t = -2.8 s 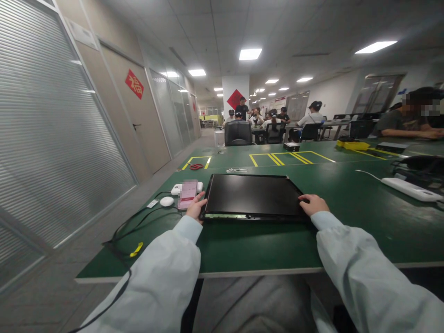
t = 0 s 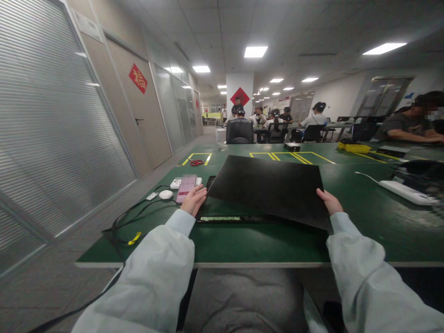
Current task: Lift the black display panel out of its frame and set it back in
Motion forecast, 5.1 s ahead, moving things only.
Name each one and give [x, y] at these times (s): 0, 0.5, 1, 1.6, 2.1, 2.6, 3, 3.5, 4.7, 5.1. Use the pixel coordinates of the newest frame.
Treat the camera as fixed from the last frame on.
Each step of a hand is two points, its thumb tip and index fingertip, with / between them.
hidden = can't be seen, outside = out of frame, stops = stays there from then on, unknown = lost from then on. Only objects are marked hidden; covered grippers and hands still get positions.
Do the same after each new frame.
black display panel: [271, 188] [300, 186] [328, 185] [326, 182] [325, 182] [326, 182] [325, 182] hidden [322, 181] [316, 178]
left hand: [208, 192]/[204, 186] [207, 209]/[211, 197] [203, 209]/[210, 200] [201, 210]/[211, 199] [202, 211]/[212, 202] [203, 210]/[212, 203] [202, 210]/[212, 202] [203, 210]/[212, 203] [204, 209]/[212, 204] [205, 207]/[210, 200]

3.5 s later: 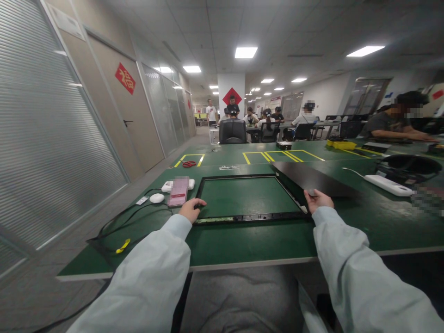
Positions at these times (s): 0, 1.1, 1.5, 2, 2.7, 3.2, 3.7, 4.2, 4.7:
black display panel: hidden [312, 178] [306, 175] [250, 168] [239, 181] [242, 187] [243, 189] stops
left hand: [196, 212]/[205, 205] [198, 212]/[205, 206] [198, 209]/[203, 202] [186, 187]/[193, 188] [186, 193]/[186, 185] [191, 194]/[192, 185] [197, 199]/[198, 191] stops

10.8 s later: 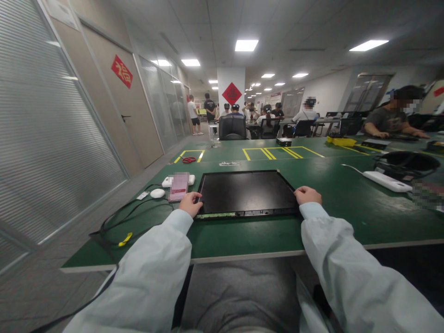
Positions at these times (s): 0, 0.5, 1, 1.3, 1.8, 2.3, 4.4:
left hand: [203, 198]/[201, 194] [203, 199]/[201, 195] [203, 196]/[202, 194] [199, 199]/[201, 191] [192, 188]/[192, 188] [193, 188]/[192, 188] unknown

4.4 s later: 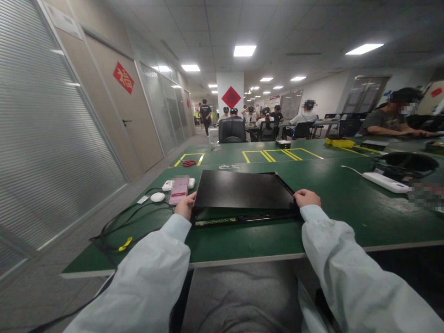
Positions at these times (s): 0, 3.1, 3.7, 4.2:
black display panel: [242, 190] [320, 181] [311, 176] [310, 176]
right hand: [297, 197]/[294, 197] [312, 190]/[330, 185] [308, 188]/[325, 187] [307, 186]/[322, 188]

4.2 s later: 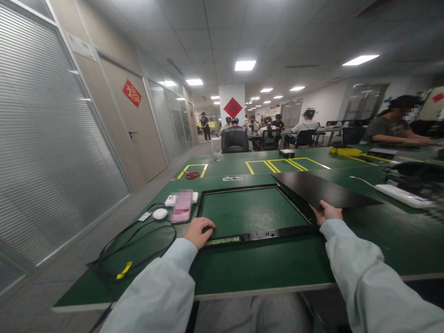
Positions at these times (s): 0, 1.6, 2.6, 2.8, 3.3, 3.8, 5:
black display panel: [319, 190] [250, 199] [248, 203] [249, 204] stops
left hand: [210, 231]/[215, 231] [192, 210]/[193, 204] [200, 217]/[201, 207] [202, 217]/[204, 208] [196, 214]/[199, 202] [201, 215]/[203, 206] [208, 220]/[208, 211]
right hand: [317, 201]/[333, 203] [306, 204]/[306, 199] [305, 201]/[306, 190] [306, 202]/[305, 193] [306, 205]/[303, 202] [306, 207]/[304, 203] [299, 211]/[299, 211]

